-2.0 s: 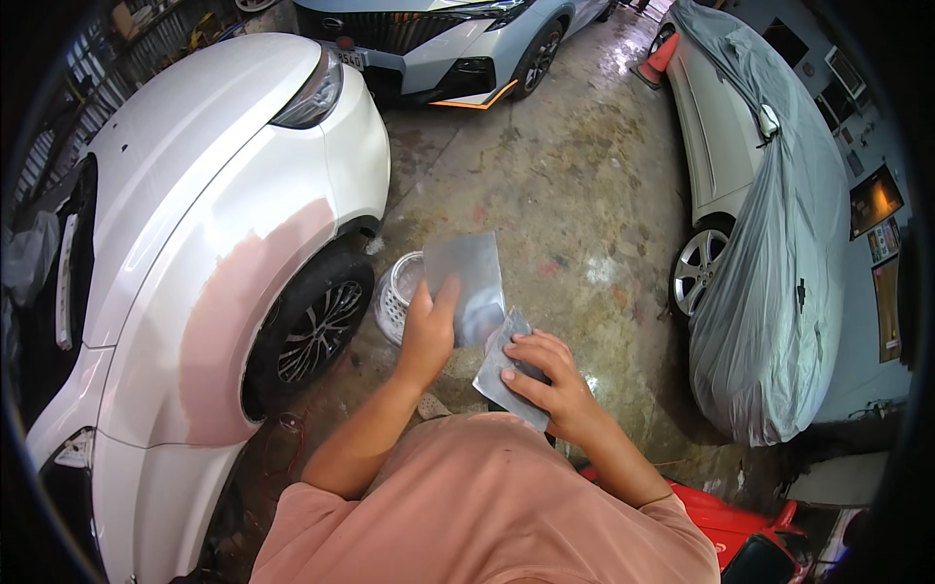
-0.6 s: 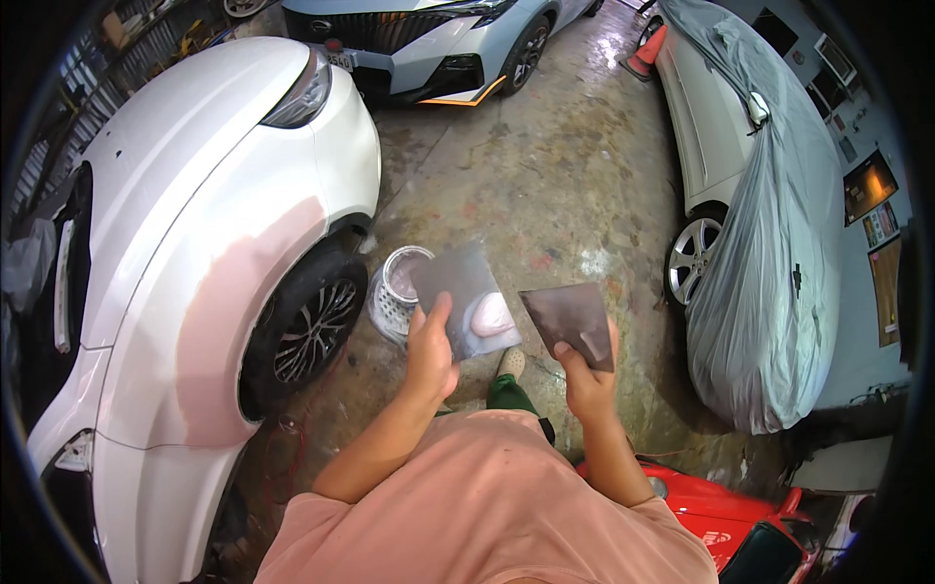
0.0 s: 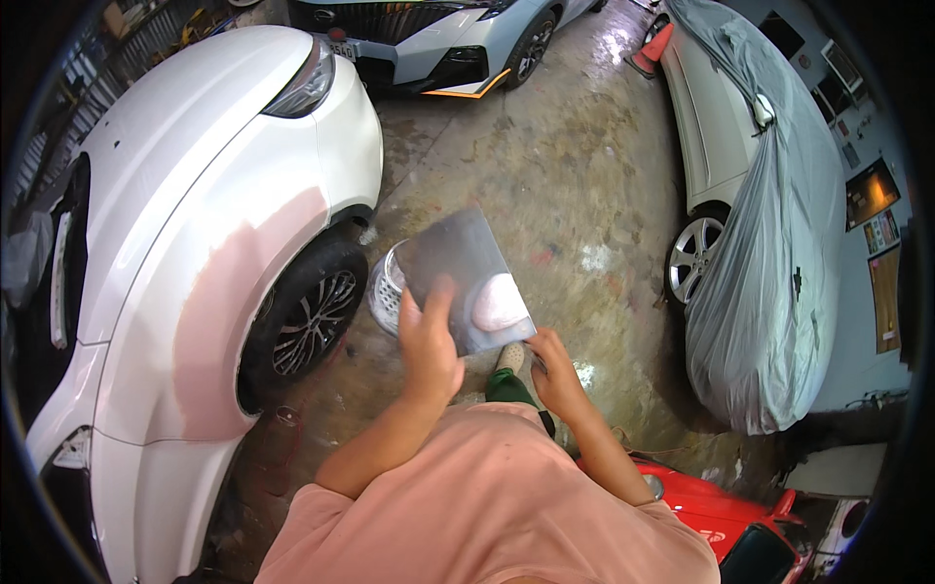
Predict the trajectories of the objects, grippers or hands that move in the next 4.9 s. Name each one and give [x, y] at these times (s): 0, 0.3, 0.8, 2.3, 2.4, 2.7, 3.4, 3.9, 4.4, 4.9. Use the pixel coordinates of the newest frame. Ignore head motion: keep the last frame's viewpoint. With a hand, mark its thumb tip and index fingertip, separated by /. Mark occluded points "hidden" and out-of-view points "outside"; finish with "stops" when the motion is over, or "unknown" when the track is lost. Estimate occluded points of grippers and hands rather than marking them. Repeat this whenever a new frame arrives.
metal spreader with pink filler: [465, 282] [455, 274] [462, 276] [460, 288] [463, 300] [468, 313] [473, 312] [427, 295] [431, 307] [427, 315]
plain metal spreader: [529, 345] [524, 329] [521, 336] [516, 351] [519, 354] [522, 361] [513, 288] [532, 274] [543, 268] [529, 262]
left hand: [441, 279]/[437, 258] [433, 259]/[443, 245] [446, 262]/[455, 249] [456, 271]/[466, 264] [459, 282]/[469, 274] [463, 298]/[471, 262] [466, 305]/[464, 246] [408, 280]/[420, 255] [411, 288]/[429, 274] [416, 296]/[427, 278]
right hand: [539, 363]/[526, 331] [534, 339]/[526, 319] [528, 347]/[519, 324] [535, 353]/[512, 340] [536, 353]/[512, 340] [525, 348]/[507, 338] [538, 276]/[512, 283] [560, 270]/[542, 262] [562, 287]/[564, 279] [545, 287]/[532, 268]

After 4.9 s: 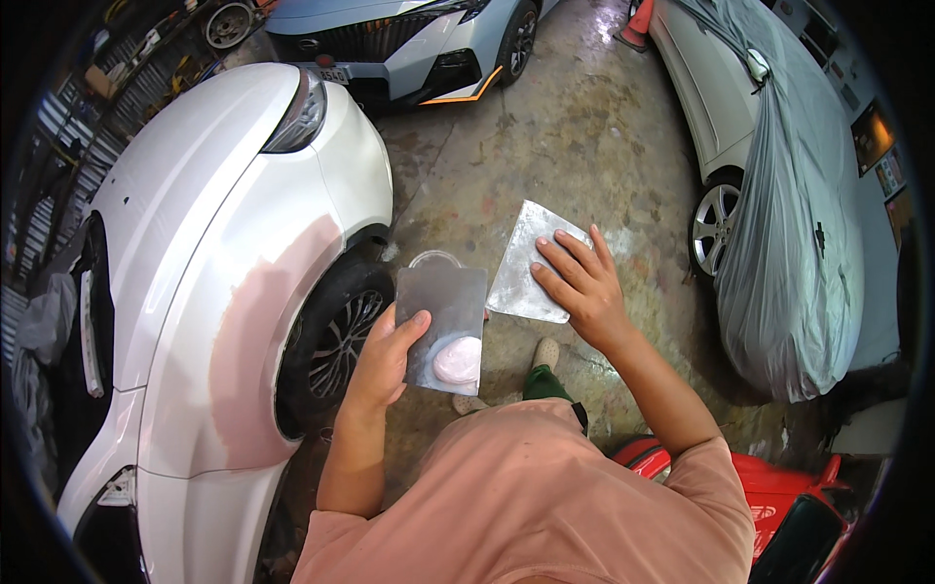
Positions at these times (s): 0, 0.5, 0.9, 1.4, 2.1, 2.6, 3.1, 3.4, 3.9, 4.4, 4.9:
metal spreader with pink filler: [441, 328] [444, 321] [461, 334] [479, 335] [484, 315] [477, 311] [462, 295] [467, 281] [513, 272] [562, 275] [607, 284]
plain metal spreader: [538, 263] [530, 296] [543, 288] [543, 266] [531, 231] [517, 238] [540, 254] [514, 300] [547, 339] [619, 292] [631, 230]
left hand: [427, 312]/[439, 292] [435, 301]/[449, 283] [452, 317]/[463, 299] [470, 319]/[474, 299] [461, 307]/[471, 294] [451, 301]/[477, 291] [443, 293]/[448, 275] [465, 288]/[467, 276] [505, 268]/[500, 267] [557, 268]/[546, 259] [595, 278]/[589, 271]
right hand: [557, 285]/[541, 268] [546, 315]/[532, 306] [559, 305]/[545, 293] [566, 284]/[547, 267] [555, 254]/[535, 225] [533, 266]/[516, 236] [568, 278]/[534, 254] [540, 323]/[505, 312] [566, 359]/[541, 351] [626, 312]/[616, 292] [643, 251]/[626, 227]

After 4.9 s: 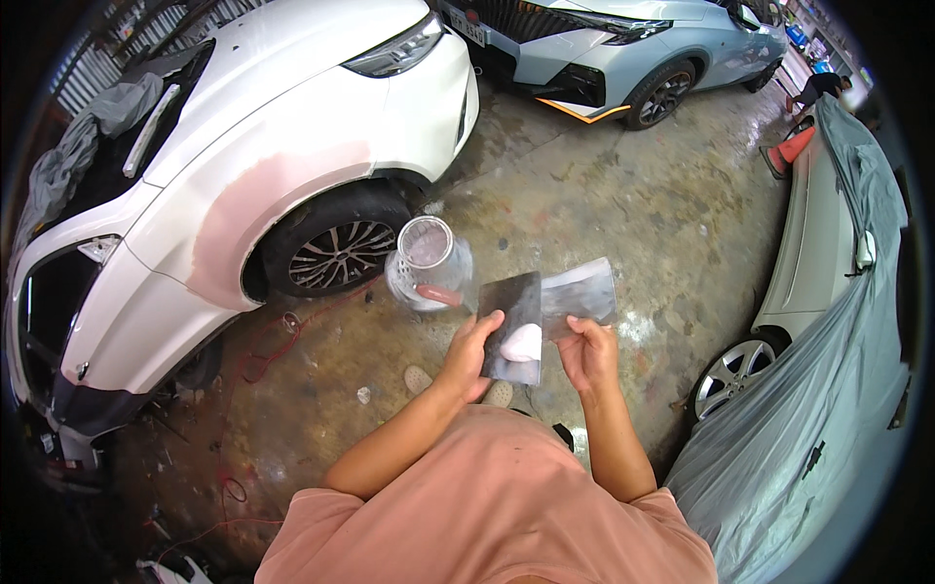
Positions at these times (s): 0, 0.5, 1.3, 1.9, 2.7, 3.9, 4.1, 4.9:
metal spreader with pink filler: [511, 327] [520, 301] [452, 341] [304, 330] [279, 309] [290, 352] [288, 347] [299, 352]
plain metal spreader: [579, 296] [589, 337] [527, 290] [362, 278] [348, 320] [306, 297] [314, 298] [321, 292]
left hand: [498, 311]/[507, 305] [503, 293]/[500, 278] [434, 331]/[443, 320] [286, 329]/[298, 319] [266, 310]/[270, 298] [269, 353]/[286, 341] [264, 350]/[281, 337] [280, 350]/[293, 334]
right hand: [575, 323]/[578, 291] [587, 362]/[601, 325] [537, 306]/[532, 283] [367, 292]/[371, 270] [365, 332]/[324, 312] [322, 317]/[290, 300] [332, 317]/[298, 298] [340, 306]/[326, 281]

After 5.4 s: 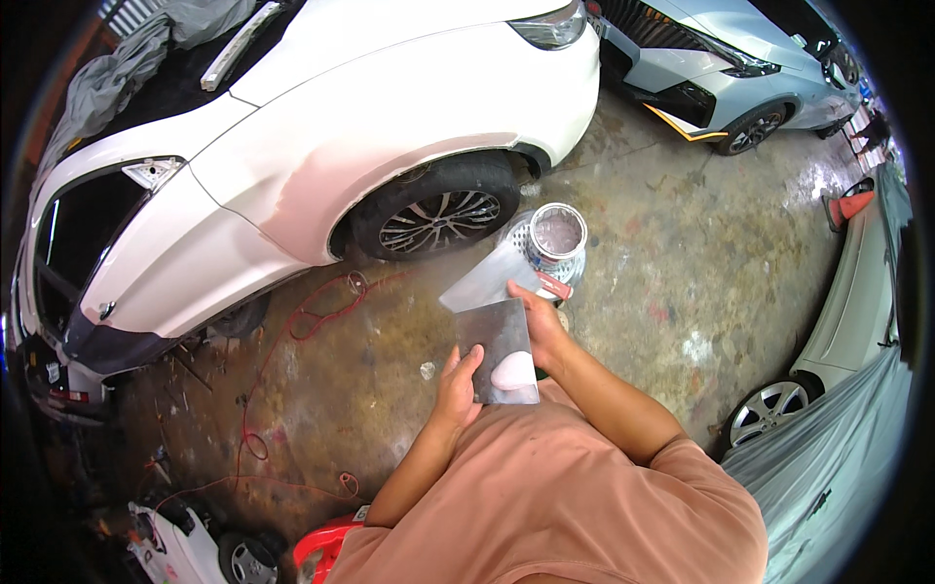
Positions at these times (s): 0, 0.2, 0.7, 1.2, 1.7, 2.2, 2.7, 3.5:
metal spreader with pink filler: [497, 352] [486, 342] [467, 374] [480, 357] [449, 330] [445, 337] [436, 351] [491, 351]
plain metal spreader: [489, 280] [476, 290] [456, 341] [469, 323] [438, 284] [431, 282] [421, 292] [470, 290]
red hardener tube: [552, 286] [552, 286] [552, 286] [543, 288] [541, 295] [576, 306] [552, 335] [564, 382]
left hand: [477, 348]/[481, 329] [466, 339]/[468, 326] [451, 370]/[449, 366] [466, 352]/[462, 351] [432, 329]/[434, 317] [423, 338]/[428, 319] [413, 353]/[421, 333] [473, 349]/[483, 330]
right hand: [506, 286]/[482, 294] [503, 287]/[476, 300] [561, 308]/[568, 306] [545, 303]/[547, 302] [540, 308]/[537, 299] [594, 273]/[580, 258] [566, 289]/[545, 283] [549, 358]/[547, 346]

